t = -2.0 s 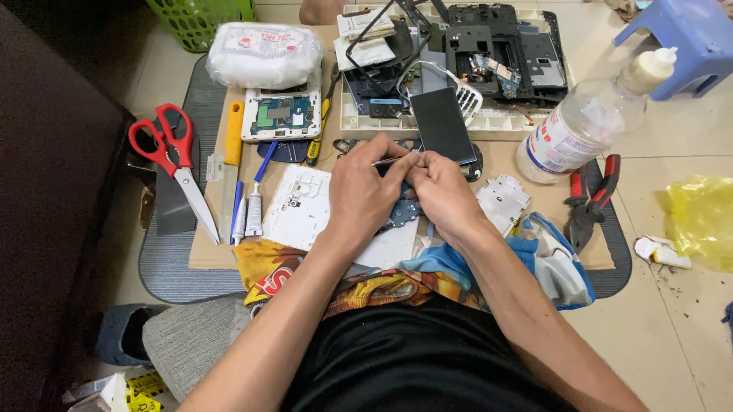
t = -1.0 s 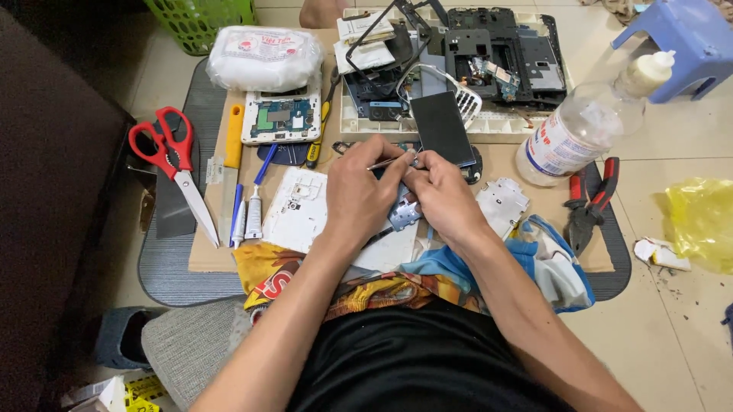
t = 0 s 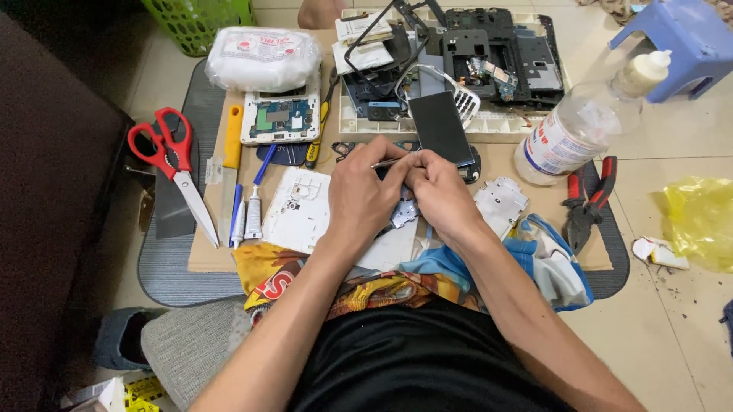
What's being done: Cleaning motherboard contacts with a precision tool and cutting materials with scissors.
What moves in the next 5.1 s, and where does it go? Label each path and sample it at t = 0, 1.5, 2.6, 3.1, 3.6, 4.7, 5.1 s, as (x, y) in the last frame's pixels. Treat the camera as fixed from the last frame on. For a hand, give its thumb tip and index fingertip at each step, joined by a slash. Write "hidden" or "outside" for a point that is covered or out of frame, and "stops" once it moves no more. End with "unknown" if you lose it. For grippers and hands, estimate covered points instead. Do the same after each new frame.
teal circuit board: (404, 205) (388, 166) (418, 182) stops
thin metal precision tool: (389, 162) hidden (358, 173) stops
red-handled scissors: (179, 171) (179, 171) (160, 142) (373, 140) (390, 144) (380, 115) (413, 157)
dark gray flexible sheet: (173, 205) (173, 205) (217, 205) (406, 157) (417, 162) (492, 167) (494, 170)
left hand: (411, 157)/(403, 162) (344, 162)/(348, 127) (178, 151)/(124, 123) (387, 131)/(374, 123) (389, 126)/(367, 125) (383, 169)/(368, 141) (409, 205)/(382, 184)
right hand: (405, 170)/(393, 170) (407, 146)/(412, 132) (363, 153)/(360, 144) (398, 133)/(390, 133) (393, 159)/(393, 144) (482, 142)/(481, 131) (487, 119)/(478, 125)

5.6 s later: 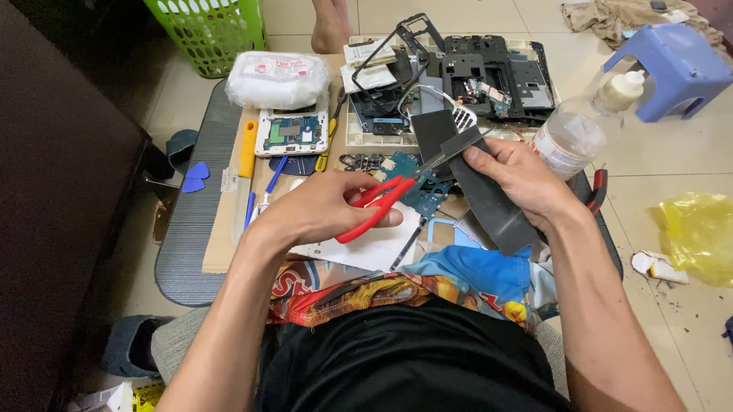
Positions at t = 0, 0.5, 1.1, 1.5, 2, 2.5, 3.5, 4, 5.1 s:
red-handled scissors: (412, 180) (411, 181) (410, 185) (371, 152) (204, 124) (213, 141) (202, 113) (360, 135) (398, 169)
dark gray flexible sheet: (489, 195) (490, 195) (491, 203) (485, 196) (469, 191) (467, 208) (445, 183) stops
small gray strip with tan back: hidden hidden hidden (428, 166) (428, 166) (428, 166) (423, 168) (436, 134) (441, 126)
left hand: (400, 220)/(378, 202) (395, 226)/(379, 206) (393, 228)/(381, 210) (366, 187)/(357, 161) (207, 163)/(176, 149) (206, 172)/(185, 162) (224, 156)/(196, 140) (347, 188)/(346, 155) (391, 210)/(375, 188)
right hand: (467, 150)/(466, 163) (466, 150)/(466, 167) (464, 157)/(463, 172) (466, 149)/(469, 154) (454, 147)/(461, 153) (461, 167)/(463, 172) (435, 165)/(436, 164) (436, 138)/(434, 143) (452, 128)/(442, 125)

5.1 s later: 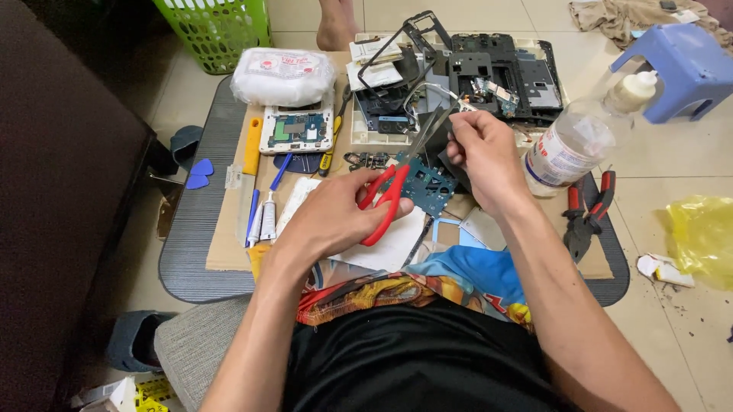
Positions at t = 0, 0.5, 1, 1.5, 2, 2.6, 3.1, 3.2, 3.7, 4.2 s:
red-handled scissors: (404, 165) (406, 169) (407, 171) (407, 172) (408, 172) (433, 175) (424, 164) (401, 138) (203, 126) (226, 151)
small gray strip with tan back: (448, 122) (445, 126) (442, 128) (441, 129) (442, 130) (456, 140) (461, 143) (460, 142) (439, 139) hidden
left hand: (397, 206)/(380, 184) (399, 213)/(388, 194) (398, 212)/(389, 195) (398, 211)/(389, 195) (398, 212)/(390, 196) (407, 204)/(400, 191) (416, 198)/(407, 187) (398, 185)/(391, 168) (205, 164)/(184, 146) (219, 178)/(209, 169)
right hand: (459, 125)/(449, 121) (454, 127)/(457, 122) (451, 130)/(455, 122) (448, 132)/(453, 124) (447, 133)/(453, 126) (464, 145)/(469, 140) (469, 142)/(472, 138) (466, 141)/(468, 138) (449, 145)/(451, 141) (441, 150)/(447, 157)

